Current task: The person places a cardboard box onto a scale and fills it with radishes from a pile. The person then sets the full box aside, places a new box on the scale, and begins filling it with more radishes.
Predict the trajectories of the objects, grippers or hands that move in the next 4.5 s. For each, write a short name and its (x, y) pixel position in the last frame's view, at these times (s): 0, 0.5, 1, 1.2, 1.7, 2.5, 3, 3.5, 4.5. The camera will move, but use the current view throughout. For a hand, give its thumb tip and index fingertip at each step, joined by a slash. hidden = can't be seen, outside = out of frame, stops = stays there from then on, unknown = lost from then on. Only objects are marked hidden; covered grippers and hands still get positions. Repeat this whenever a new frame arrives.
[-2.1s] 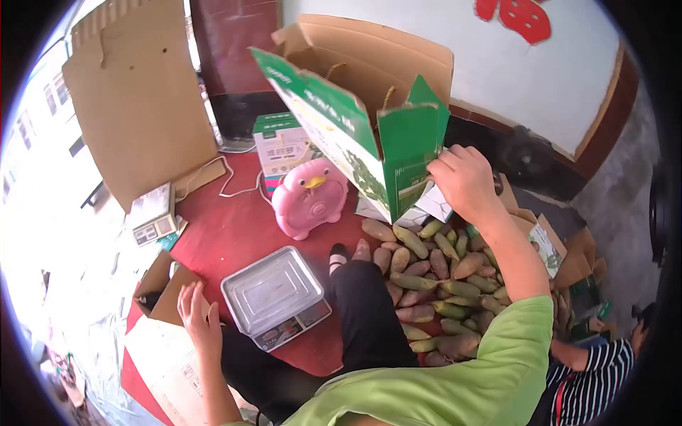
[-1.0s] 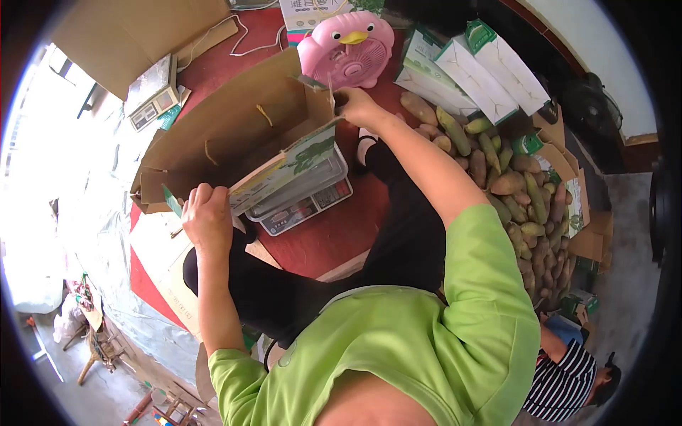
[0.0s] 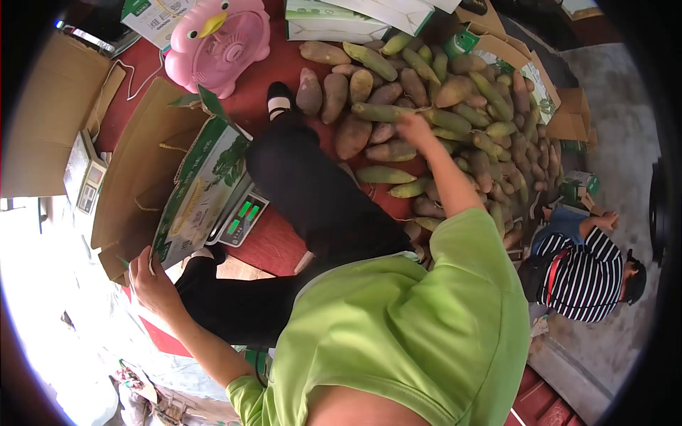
green and white cardboard box: (170, 181) (176, 175) (175, 168) (168, 172) (156, 183) (149, 199) (165, 183) (175, 178) (158, 183)
long green radish: (382, 112) (382, 112) (382, 112) (380, 109) (286, 0) (182, 188) hidden hidden hidden
right hand: (397, 128)/(395, 121) (390, 124)/(389, 132) (382, 103)/(384, 113) (379, 103)/(388, 110) (277, 25)/outside (180, 168)/(167, 166) (315, 73)/(307, 59) (387, 175)/(384, 169) (376, 180)/(369, 165)

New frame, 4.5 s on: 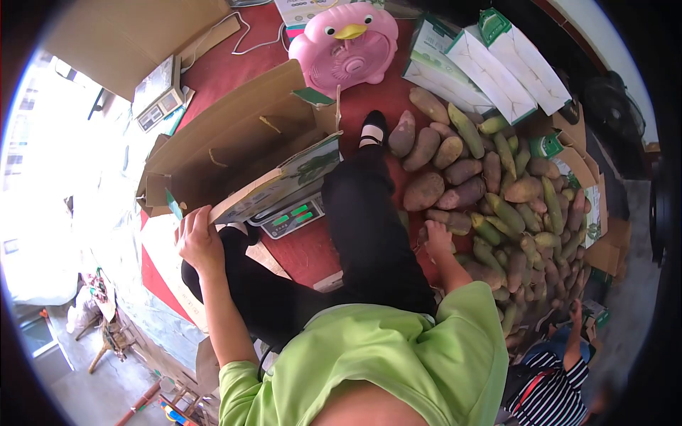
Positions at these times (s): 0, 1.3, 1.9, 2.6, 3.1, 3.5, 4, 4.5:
green and white cardboard box: (247, 151) (231, 161) (248, 161) (258, 153) (249, 149) (236, 158) (222, 170) (225, 160)
thick green radish: (406, 229) (406, 229) (406, 229) (406, 229) (403, 225) (414, 198) (253, 102) (205, 184)
right hand: (427, 241)/(427, 226) (223, 194)/(203, 174) (396, 127)/(394, 112) (397, 248)/(413, 235) (394, 245)/(412, 232) (413, 218)/(426, 196) (310, 132)/(290, 66) (243, 173)/(230, 161)

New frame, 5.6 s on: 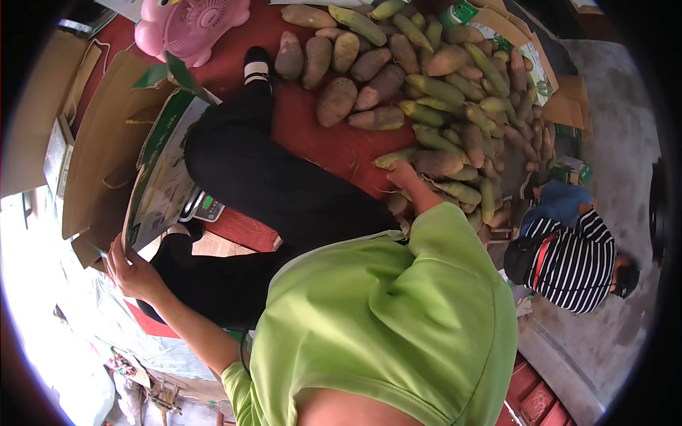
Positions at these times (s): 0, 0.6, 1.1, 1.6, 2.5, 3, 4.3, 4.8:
green and white cardboard box: (139, 160) (139, 160) (124, 171) (111, 182) (112, 174) (130, 162) (138, 159) (140, 152)
brownish purple radish: (437, 163) (432, 163) (428, 164) (409, 161) (115, 176) hidden hidden hidden
right hand: (388, 174)/(391, 168) (447, 172)/(449, 152) (426, 185)/(447, 171) (400, 166)/(412, 158) (124, 155)/(108, 145) (273, 66)/(273, 48) (379, 178)/(379, 175) (416, 147)/(416, 134)

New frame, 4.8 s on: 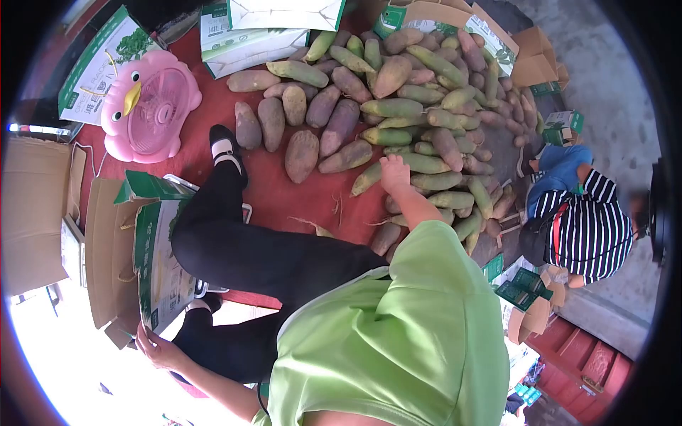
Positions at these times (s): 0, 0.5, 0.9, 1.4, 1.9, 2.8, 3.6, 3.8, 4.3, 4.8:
green and white cardboard box: (141, 256) (142, 254) (144, 256) (132, 257) (122, 280) (139, 265) (143, 258) (145, 256) (140, 254) (131, 258)
slender green radish: (422, 163) (426, 164) (427, 165) (411, 167) (303, 96) hidden hidden hidden hidden hidden
yellow-tipped green radish: (368, 178) (368, 178) (368, 178) (368, 178) (368, 178) (368, 178) (368, 178) (368, 178) (373, 172) (384, 173)
right hand: (388, 174)/(384, 162) (393, 165)/(389, 155) (394, 164)/(392, 158) (381, 174)/(374, 156) (304, 99)/(317, 60) (119, 312)/(106, 300) (355, 219)/(354, 216) (362, 231)/(361, 229) (360, 197)/(357, 188) (358, 195)/(354, 190)

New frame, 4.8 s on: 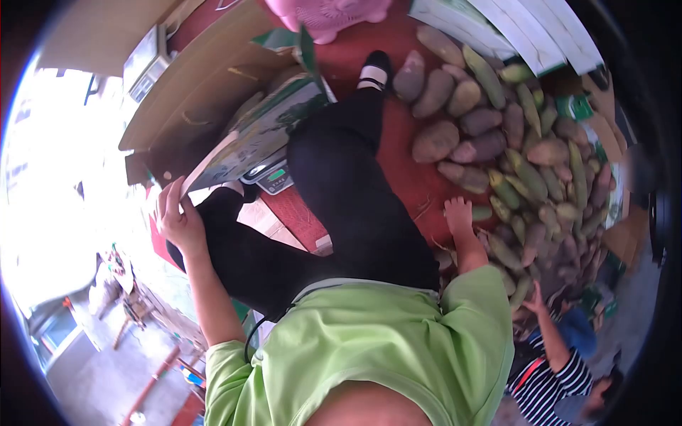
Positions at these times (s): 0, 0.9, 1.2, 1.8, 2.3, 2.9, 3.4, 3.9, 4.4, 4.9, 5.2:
green and white cardboard box: (224, 106) (197, 128) (204, 143) (226, 118) (238, 117) (218, 135) (218, 135) (224, 129) (229, 116) (227, 114) (230, 109)
yellow-tipped green radish: (477, 213) (476, 95) (262, 58) hidden hidden hidden hidden hidden hidden hidden hidden
left hand: (182, 195)/(181, 177) (179, 200)/(179, 183) (182, 198)/(183, 185) (179, 192)/(180, 180) (176, 184)/(172, 173) (165, 190)/(151, 182) (135, 212)/(130, 199) (132, 211)/(131, 198) (132, 212)/(135, 195) stops
right hand: (449, 213)/(449, 207) (489, 112)/(515, 86) (268, 34)/outside (394, 114)/(400, 103) (423, 222)/(423, 218) (420, 217)/(418, 215) (419, 211)/(417, 207) (417, 217)/(418, 217) (420, 221)/(421, 220) (441, 230)/(443, 229) (460, 232)/(463, 229)

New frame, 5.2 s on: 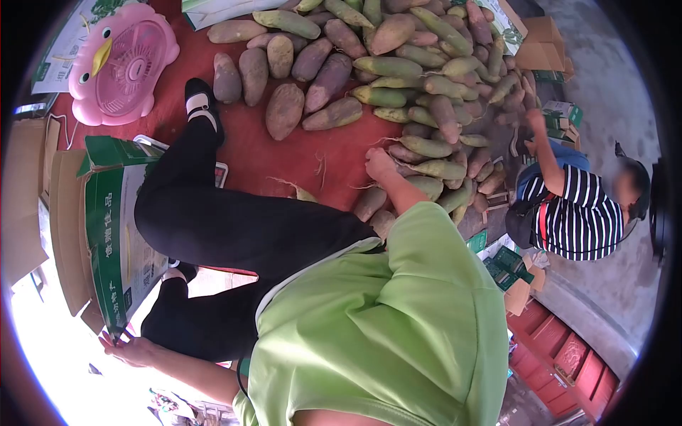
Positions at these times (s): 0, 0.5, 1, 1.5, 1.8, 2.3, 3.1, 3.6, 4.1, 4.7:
green and white cardboard box: (109, 229) (109, 236) (107, 233) (111, 231) (109, 246) (109, 249) (115, 232) (110, 240) stops
pale green radish: (426, 146) (426, 146) (429, 151) (353, 155) (354, 163) (361, 158) hidden hidden (303, 124) hidden
left hand: (105, 350)/(100, 335) (108, 358)/(101, 338) (108, 358)/(101, 339) (110, 359)/(103, 340) (110, 364)/(104, 342) (112, 364)/(106, 343) (102, 341)/(106, 325) (105, 322)/(109, 312) stops
right hand: (367, 163)/(368, 158) (389, 154)/(388, 146) (383, 150)/(390, 151) (319, 175)/(321, 174) (318, 183)/(321, 181) (320, 176)/(324, 174) (314, 163)/(319, 161) (315, 149)/(317, 149) (293, 91)/(304, 105) unknown

